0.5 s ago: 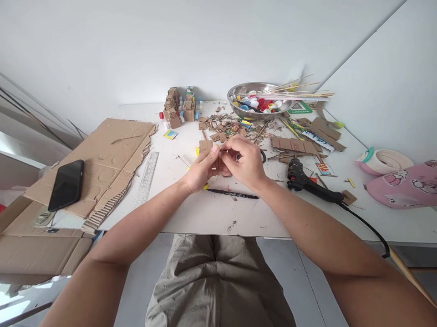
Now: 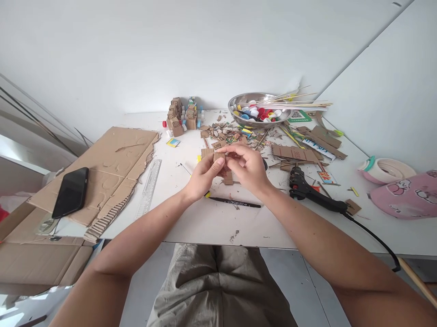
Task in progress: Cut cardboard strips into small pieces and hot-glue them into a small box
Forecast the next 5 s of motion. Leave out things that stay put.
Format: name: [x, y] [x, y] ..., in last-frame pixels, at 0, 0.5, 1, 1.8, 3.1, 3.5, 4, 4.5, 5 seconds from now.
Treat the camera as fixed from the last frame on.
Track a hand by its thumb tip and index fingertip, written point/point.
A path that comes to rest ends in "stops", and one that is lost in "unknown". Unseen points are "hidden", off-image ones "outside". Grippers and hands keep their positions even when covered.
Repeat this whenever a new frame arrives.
folded cardboard strip with red print: [219, 160] [217, 160] [218, 163] [216, 160] [215, 158] [217, 154] [216, 156] [215, 154] [219, 150]
left hand: [227, 156]/[223, 166] [232, 160]/[219, 170] [235, 161]/[224, 171] [232, 159]/[221, 171] [230, 157]/[215, 166] [231, 157]/[216, 164] [231, 158]/[216, 164] [217, 143]/[203, 160] [224, 154]/[211, 155]
right hand: [221, 158]/[212, 157] [213, 157]/[215, 158] [209, 164]/[215, 159] [210, 158]/[218, 159] [223, 156]/[229, 170] [226, 154]/[227, 166] [222, 155]/[224, 169] [219, 156]/[221, 163] [210, 157]/[222, 161]

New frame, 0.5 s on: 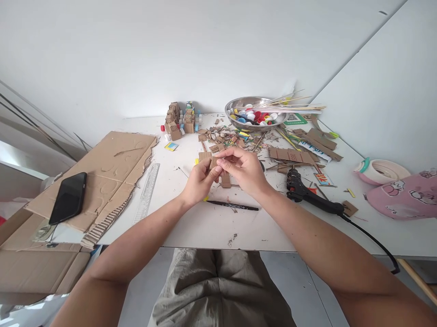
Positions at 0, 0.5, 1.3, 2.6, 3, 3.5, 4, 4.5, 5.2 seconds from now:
folded cardboard strip with red print: [214, 163] [215, 166] [213, 164] [212, 161] [214, 158] [213, 160] [212, 157] [216, 154] [217, 157]
left hand: [229, 164]/[217, 173] [231, 165]/[222, 174] [229, 163]/[218, 174] [226, 161]/[212, 169] [227, 161]/[213, 167] [227, 162]/[213, 168] [213, 147]/[201, 163] [221, 157]/[208, 158] [220, 160]/[209, 160]
right hand: [209, 161]/[212, 161] [206, 167]/[212, 163] [207, 162]/[215, 162] [219, 160]/[227, 173] [222, 158]/[225, 169] [218, 159]/[222, 172] [216, 160]/[218, 166] [207, 160]/[219, 165] [211, 163]/[217, 162]

